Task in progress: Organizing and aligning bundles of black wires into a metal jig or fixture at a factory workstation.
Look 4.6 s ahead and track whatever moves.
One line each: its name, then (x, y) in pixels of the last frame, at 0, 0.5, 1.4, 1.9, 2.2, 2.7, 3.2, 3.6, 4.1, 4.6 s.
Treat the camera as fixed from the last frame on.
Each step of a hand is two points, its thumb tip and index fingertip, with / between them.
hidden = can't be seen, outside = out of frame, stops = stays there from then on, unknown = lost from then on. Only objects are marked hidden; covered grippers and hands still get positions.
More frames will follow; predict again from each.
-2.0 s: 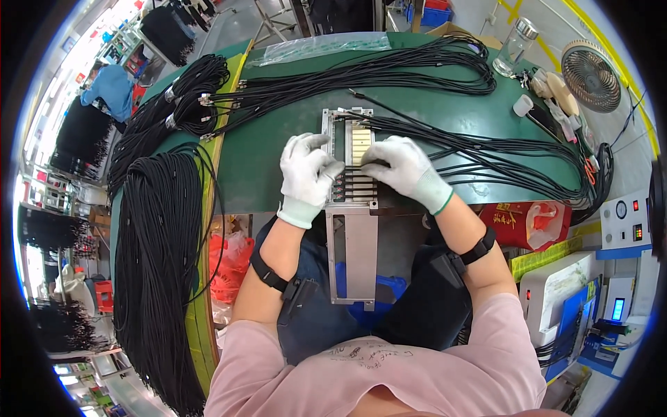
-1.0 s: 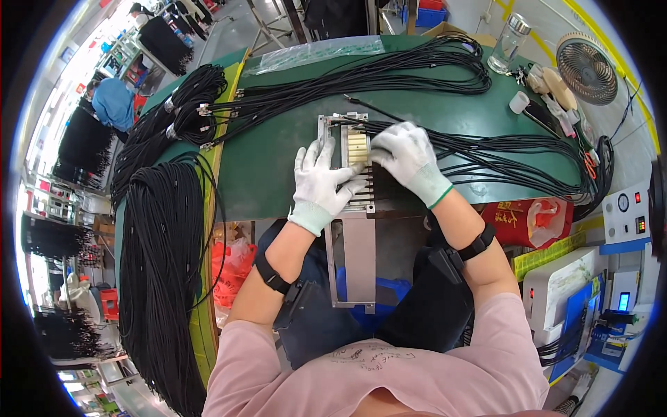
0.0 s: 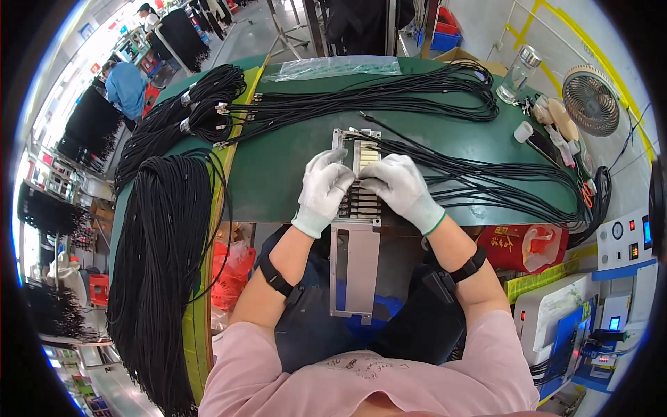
black cable with metal connector: hidden hidden (382, 150) (364, 165) (365, 168) (369, 169) (378, 169) (365, 171) (365, 171) hidden
left hand: (350, 175)/(345, 171) (326, 167)/(327, 161) (362, 187)/(362, 175) (337, 163)/(333, 163) (328, 162)/(327, 158) (354, 171)/(351, 164) (364, 172)/(358, 164) (339, 162)/(330, 159) (336, 161)/(336, 153) (360, 175)/(359, 161)
right hand: (371, 182)/(371, 174) (393, 169)/(393, 165) (397, 155)/(402, 153) (382, 167)/(382, 161) (386, 169)/(382, 162) (386, 170)/(382, 163) (388, 163)/(389, 157) (381, 163)/(380, 156) (378, 163)/(377, 159) (395, 144)/(395, 139)

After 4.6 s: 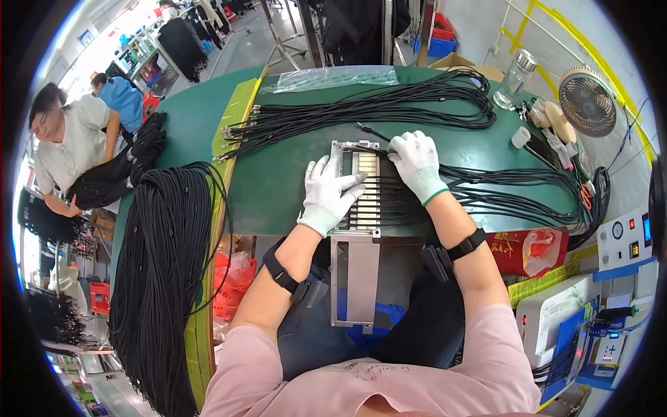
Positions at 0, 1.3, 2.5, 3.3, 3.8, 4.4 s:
black cable with metal connector: (375, 150) (365, 165) (366, 171) stops
black cable with metal connector: hidden (366, 150) (375, 152) (368, 165) (364, 161) (365, 167)
right hand: (393, 153)/(393, 148) (385, 165)/(383, 159) (398, 151)/(401, 148) (382, 164)/(385, 158) (381, 164)/(381, 159) (379, 167)/(380, 163)

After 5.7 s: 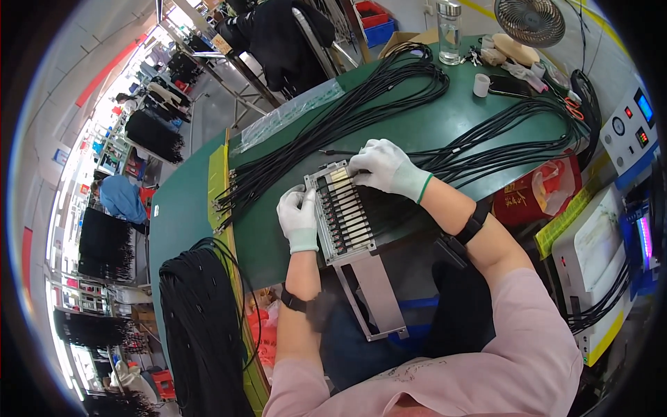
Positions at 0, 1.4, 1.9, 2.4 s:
right hand: (357, 176)/(361, 171) (361, 161)/(361, 159) (357, 174)/(350, 170) (360, 169)/(354, 168)

